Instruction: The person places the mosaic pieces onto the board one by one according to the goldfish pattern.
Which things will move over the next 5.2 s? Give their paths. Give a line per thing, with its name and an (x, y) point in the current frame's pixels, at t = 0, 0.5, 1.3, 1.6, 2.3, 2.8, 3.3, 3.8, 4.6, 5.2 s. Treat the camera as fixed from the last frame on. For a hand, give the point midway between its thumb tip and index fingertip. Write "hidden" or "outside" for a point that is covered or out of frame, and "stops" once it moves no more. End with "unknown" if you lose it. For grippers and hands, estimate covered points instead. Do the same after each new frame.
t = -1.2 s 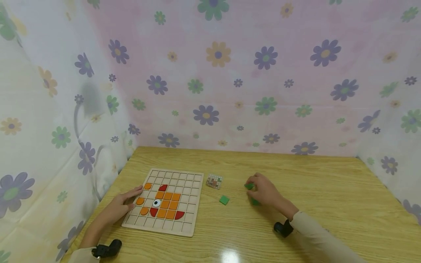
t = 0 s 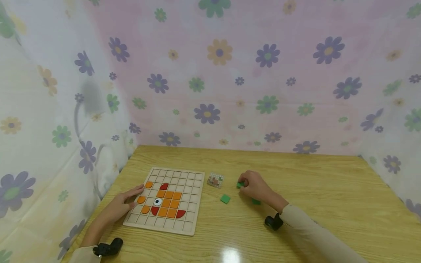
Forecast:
green square tile: (240, 186) (223, 182) (194, 181) (189, 182) stops
right hand: (244, 187) (226, 184) (197, 183) (192, 185) (194, 186) (205, 187) (226, 193) (249, 198) (259, 204) (256, 209)

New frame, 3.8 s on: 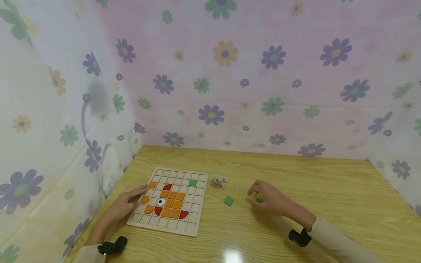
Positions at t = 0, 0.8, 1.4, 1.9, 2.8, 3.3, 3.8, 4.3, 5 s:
green square tile: (260, 201) (260, 204) (257, 211) (255, 208) (219, 196) (202, 191) (192, 191) stops
right hand: (253, 201) (263, 207) (259, 212) (258, 210) (221, 198) (204, 194) (195, 193) (193, 193) (218, 195)

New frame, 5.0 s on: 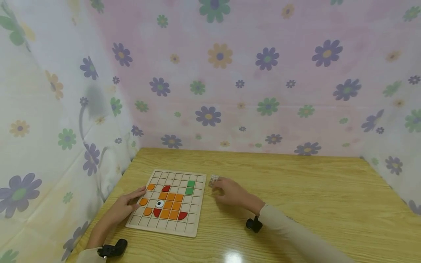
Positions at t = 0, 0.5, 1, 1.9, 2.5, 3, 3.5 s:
green square tile: (227, 201) (227, 201) (226, 201) (224, 199) (209, 195) (198, 193) (197, 192)
right hand: (216, 195) (229, 202) (230, 205) (227, 201) (214, 198) (202, 195) (206, 196)

